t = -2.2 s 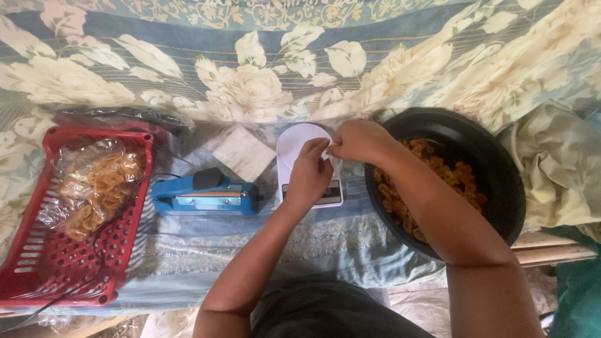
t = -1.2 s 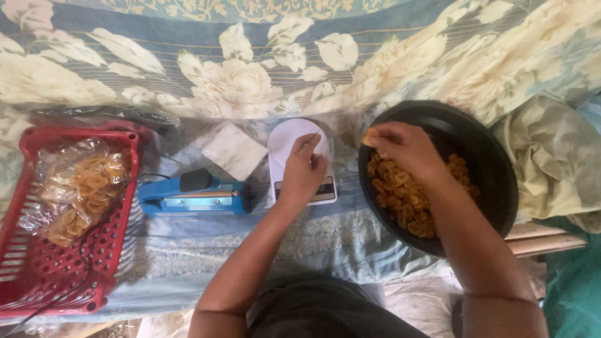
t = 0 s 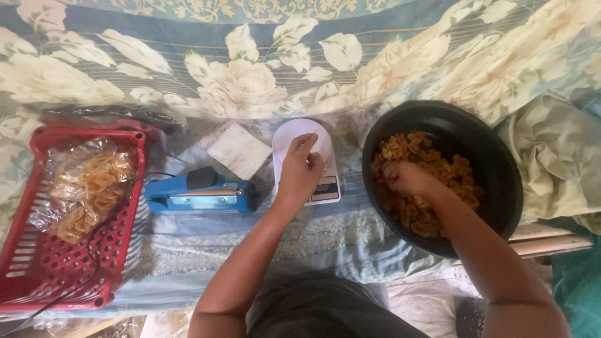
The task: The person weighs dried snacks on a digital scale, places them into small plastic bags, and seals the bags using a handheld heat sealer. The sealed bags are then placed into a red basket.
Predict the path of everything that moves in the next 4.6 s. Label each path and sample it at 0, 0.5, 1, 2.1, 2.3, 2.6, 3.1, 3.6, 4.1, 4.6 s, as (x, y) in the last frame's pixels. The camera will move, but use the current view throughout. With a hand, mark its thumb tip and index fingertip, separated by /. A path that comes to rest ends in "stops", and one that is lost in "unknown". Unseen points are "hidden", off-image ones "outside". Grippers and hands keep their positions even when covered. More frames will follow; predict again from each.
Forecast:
small clear plastic bag: (319, 161) (322, 161) (302, 156) (313, 158) (317, 157) (328, 158) (326, 158) (327, 160) (321, 159) (326, 160)
dried snack chip: hidden hidden hidden hidden hidden (367, 144) (325, 149) hidden hidden hidden
left hand: (317, 155)/(317, 135) (318, 160)/(320, 137) (300, 148)/(301, 129) (312, 150)/(311, 130) (316, 151)/(315, 131) (327, 158)/(327, 135) (324, 159)/(323, 134) (326, 157)/(325, 136) (321, 153)/(318, 133) (326, 156)/(325, 135)
right hand: (390, 186)/(387, 180) (332, 152)/(330, 142) (390, 138)/(388, 131) (387, 148)/(382, 144) (400, 172)/(397, 167) (372, 149)/(371, 144) (332, 157)/(333, 142) (340, 152)/(344, 139) (399, 158)/(406, 149) (397, 145)/(407, 147)

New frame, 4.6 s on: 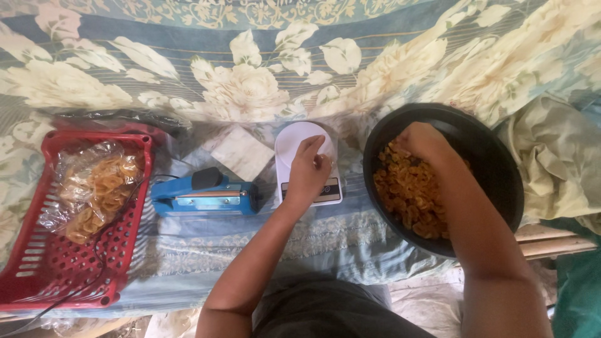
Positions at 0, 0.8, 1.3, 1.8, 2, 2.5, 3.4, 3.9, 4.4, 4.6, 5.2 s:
small clear plastic bag: (325, 161) (317, 156) (319, 157) (321, 159) (319, 158) (327, 156) (326, 152) (315, 151) (320, 154) (325, 156) (321, 150)
left hand: (325, 157)/(324, 137) (316, 152)/(313, 131) (319, 154)/(316, 131) (322, 154)/(319, 130) (318, 158)/(316, 137) (323, 158)/(323, 135) (328, 155)/(326, 132) (318, 149)/(314, 127) (321, 154)/(318, 132) (327, 156)/(323, 133) (323, 150)/(318, 131)
right hand: (396, 147)/(406, 148) (396, 150)/(396, 139) (411, 141)/(419, 132) (401, 148)/(409, 139) (402, 143)/(406, 140) (328, 140)/(334, 134) (359, 129)/(364, 128) (405, 137)/(404, 139) (400, 156)/(404, 153) (385, 140)/(390, 137) (388, 156)/(395, 155)

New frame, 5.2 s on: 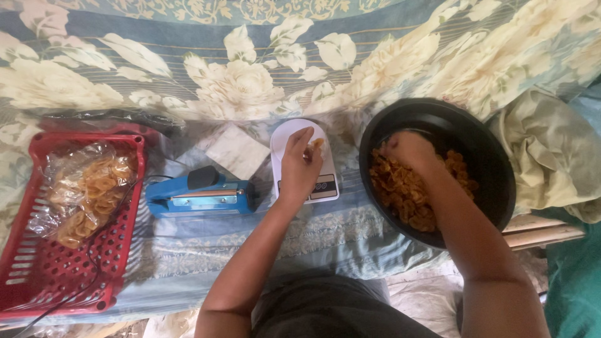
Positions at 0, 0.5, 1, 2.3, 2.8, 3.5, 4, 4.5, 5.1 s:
small clear plastic bag: (316, 148) (320, 150) (312, 146) (312, 149) (305, 147) (302, 149) (302, 145) (302, 132) (315, 139)
left hand: (318, 148)/(313, 129) (322, 154)/(318, 129) (301, 154)/(311, 135) (307, 148)/(308, 126) (304, 143)/(300, 127) (291, 187)/(296, 164) (282, 129)/(272, 129) (281, 128)/(283, 140) (317, 159)/(310, 126)
right hand: (383, 153)/(390, 152) (354, 127)/(358, 125) (318, 134)/(325, 140) (385, 152)/(386, 150) (327, 157)/(321, 154) (328, 157)/(312, 158) (327, 169)/(307, 158) (322, 129)/(316, 121) (332, 129)/(326, 117)

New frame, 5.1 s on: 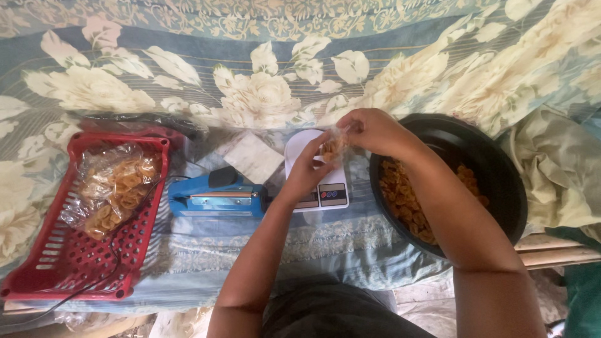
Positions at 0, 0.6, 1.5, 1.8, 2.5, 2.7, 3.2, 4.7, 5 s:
small clear plastic bag: (332, 148) (326, 165) (317, 154) (318, 155) (318, 155) (317, 152) (327, 155) (350, 170) (348, 169)
left hand: (332, 168)/(327, 136) (314, 151)/(322, 155) (298, 173)/(306, 153) (288, 162)/(293, 147) (309, 186)/(321, 176) (310, 173)/(316, 159) (320, 154)/(325, 142) (340, 164)/(352, 152) (337, 163)/(348, 151)
right hand: (349, 139)/(343, 128) (338, 149)/(335, 142) (348, 165)/(334, 163) (356, 172)/(348, 170) (356, 175)/(347, 170) (332, 173)/(323, 159) (343, 158)/(340, 153) (392, 156)/(387, 147) (360, 155)/(355, 141)

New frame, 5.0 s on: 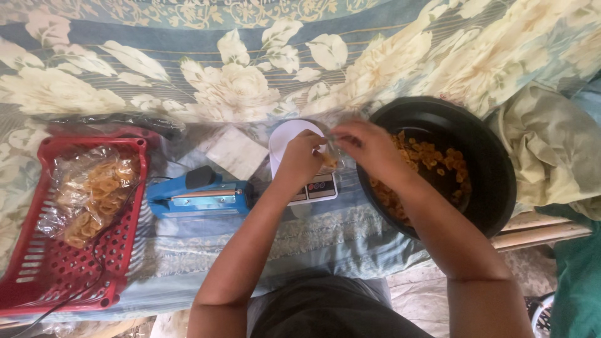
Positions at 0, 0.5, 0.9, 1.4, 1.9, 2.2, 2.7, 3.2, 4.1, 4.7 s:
small clear plastic bag: (329, 159) (312, 149) (315, 152) (326, 155) (314, 152) (302, 142) (299, 147) stops
dried snack chip: hidden hidden (409, 162) (327, 147) hidden hidden hidden hidden hidden hidden
left hand: (316, 154)/(327, 140) (305, 155)/(308, 133) (301, 149)/(312, 134) (311, 153)/(321, 139) (301, 146)/(310, 134) (295, 147)/(303, 139) (287, 161)/(296, 153) (289, 166)/(297, 155) (287, 159)/(291, 150) (289, 162)/(298, 152)
right hand: (337, 144)/(331, 131) (402, 173)/(404, 168) (408, 164)/(410, 162) (329, 141)/(327, 138) (321, 140)/(317, 132) (371, 135)/(368, 132) (403, 159)/(405, 154) (364, 151)/(356, 150) (312, 169)/(314, 162) (390, 170)/(390, 162)

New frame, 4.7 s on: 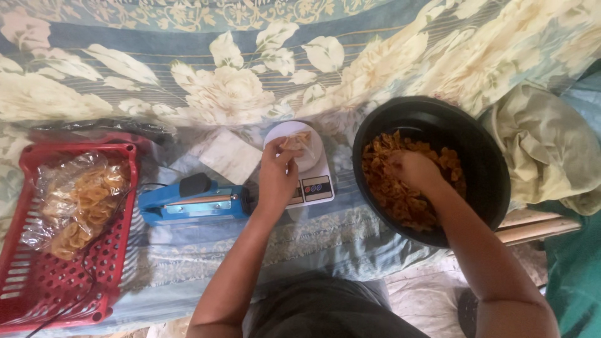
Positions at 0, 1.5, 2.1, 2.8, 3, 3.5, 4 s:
left hand: (291, 163)/(299, 152) (287, 166)/(298, 155) (285, 166)/(296, 155) (278, 171)/(287, 159) (285, 171)/(294, 159) (286, 180)/(296, 168) (284, 176)/(294, 162)
right hand: (391, 168)/(391, 161) (388, 160)/(385, 157) (392, 165)/(392, 161) (336, 157)/(334, 151) (360, 152)/(352, 144) (358, 153)/(352, 150) (395, 175)/(389, 173)

